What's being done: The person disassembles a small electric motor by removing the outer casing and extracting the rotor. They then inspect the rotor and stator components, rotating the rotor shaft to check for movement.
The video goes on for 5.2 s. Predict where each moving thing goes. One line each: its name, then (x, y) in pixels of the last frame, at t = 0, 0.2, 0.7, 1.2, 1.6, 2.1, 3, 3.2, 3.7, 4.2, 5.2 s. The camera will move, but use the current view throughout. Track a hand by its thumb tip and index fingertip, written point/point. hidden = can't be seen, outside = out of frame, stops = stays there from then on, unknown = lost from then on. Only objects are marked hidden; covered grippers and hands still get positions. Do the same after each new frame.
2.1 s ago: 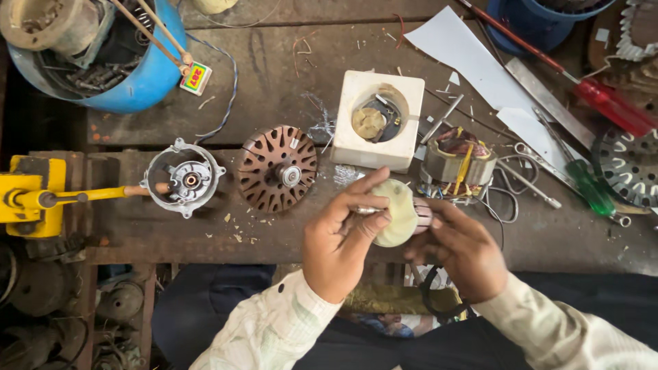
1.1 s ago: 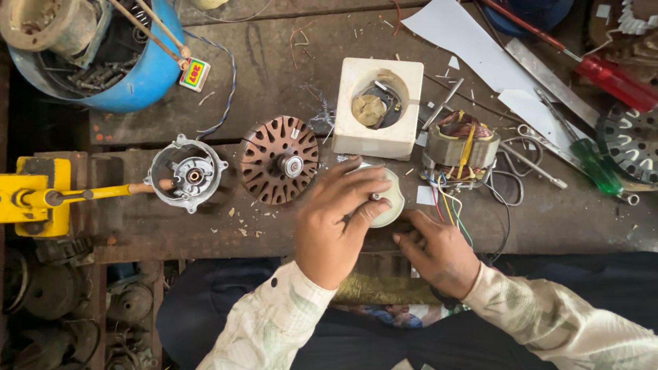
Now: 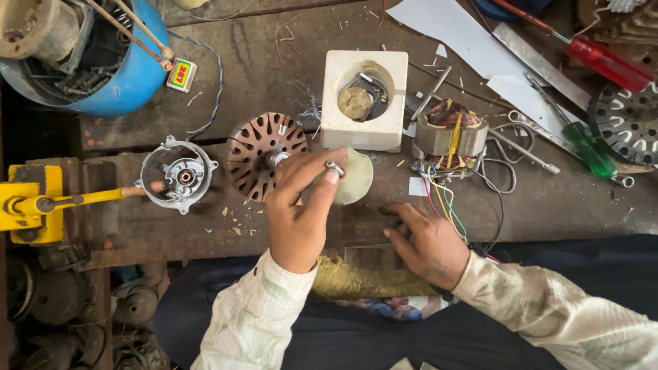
motor rotor with pale plastic fan: (354, 181) (358, 181) (366, 191) (357, 194) (362, 191) (358, 193) (361, 188) (361, 193) (386, 207) (407, 231) (389, 238)
left hand: (333, 173)/(340, 154) (336, 178)/(343, 157) (367, 198)/(350, 189) (370, 201)/(347, 199) (355, 190)/(360, 173) (361, 191)/(356, 176) (355, 185)/(354, 171) (334, 176)/(341, 167) (338, 186)/(348, 159) (398, 243)/(384, 184) (381, 231)/(379, 198)
right hand: (390, 234)/(385, 208) (389, 234)/(384, 210) (387, 237)/(388, 214) (384, 236)/(385, 212) (386, 235)/(382, 211) (386, 234)/(383, 211) (385, 232)/(381, 209) (385, 239)/(389, 195) (398, 240)/(409, 195) (393, 267)/(395, 223) (380, 286)/(380, 221)

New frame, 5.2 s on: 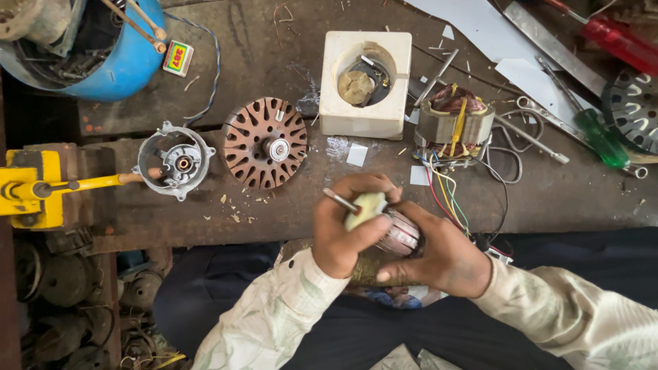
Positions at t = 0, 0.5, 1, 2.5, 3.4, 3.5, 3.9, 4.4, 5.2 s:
motor rotor with pale plastic fan: (392, 229) (368, 216) (372, 219) (382, 242) (380, 257) (381, 257) (384, 250) (388, 252) (387, 243)
left hand: (383, 222)/(381, 188) (326, 200)/(337, 168) (322, 202)/(342, 168) (309, 212)/(362, 193) (303, 222)/(348, 246) (306, 225)/(351, 247) (314, 230)/(361, 206) (310, 226)/(371, 229) (314, 207)/(360, 194)
right hand: (382, 278)/(383, 212) (408, 257)/(415, 211) (414, 259)/(429, 220) (411, 282)/(428, 232) (412, 279)/(434, 240) (413, 280)/(433, 240) (427, 269)/(437, 239) (435, 270)/(442, 235) (431, 265)/(443, 226)

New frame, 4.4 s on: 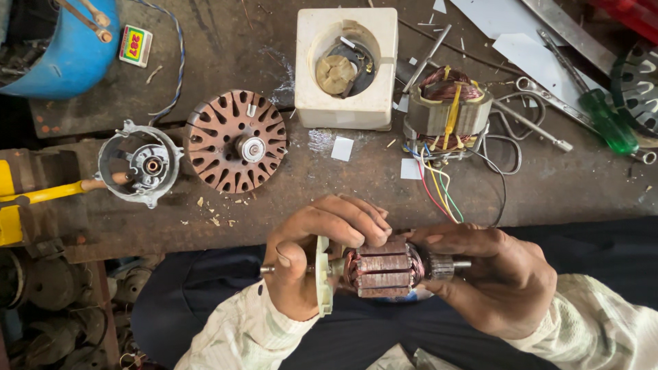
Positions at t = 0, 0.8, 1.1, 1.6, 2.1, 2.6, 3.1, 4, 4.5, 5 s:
motor rotor with pale plastic fan: (376, 268) (376, 256) (375, 250) (364, 240) (371, 253) (372, 254) (370, 248) (357, 226) (365, 239) (372, 250)
left hand: (281, 254)/(356, 245) (289, 222)/(345, 201) (287, 219)/(350, 200) (300, 211)/(343, 207) (301, 243)/(339, 237) (293, 247)/(336, 242) (295, 240)/(334, 236) (328, 227)/(311, 199) (328, 233)/(313, 214) (297, 251)/(336, 243)
right hand: (431, 281)/(438, 243) (426, 274)/(440, 232) (426, 277)/(439, 227) (436, 260)/(429, 215) (442, 250)/(428, 215) (432, 251)/(417, 214) (435, 240)/(417, 208) (429, 234)/(405, 197) (437, 235)/(408, 204) (430, 247)/(418, 212)

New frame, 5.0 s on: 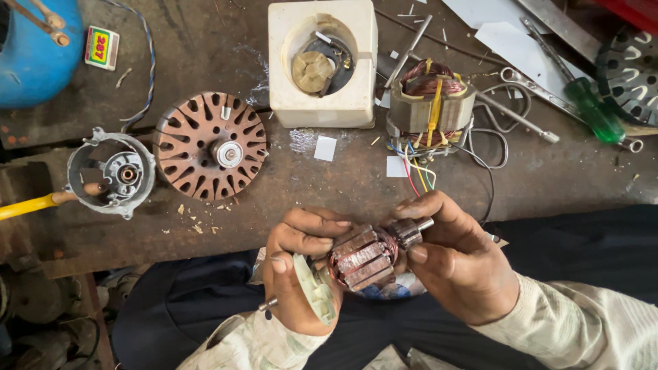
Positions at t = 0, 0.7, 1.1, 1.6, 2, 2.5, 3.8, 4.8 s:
motor rotor with pale plastic fan: (358, 259) (356, 260) (362, 272) (362, 278) (361, 263) (358, 242) (346, 243) (348, 238)
left hand: (277, 265)/(321, 252) (269, 267)/(318, 253) (277, 301)/(330, 268) (276, 308)/(330, 270) (276, 258)/(321, 222) (308, 204)/(329, 192) (335, 235)/(287, 197) (316, 236)/(286, 195)
right hand: (419, 253)/(406, 216) (428, 255)/(406, 220) (429, 262)/(410, 229) (416, 291)/(414, 240) (413, 279)/(422, 235) (419, 279)/(423, 235) (445, 245)/(417, 226) (442, 232)/(409, 213)

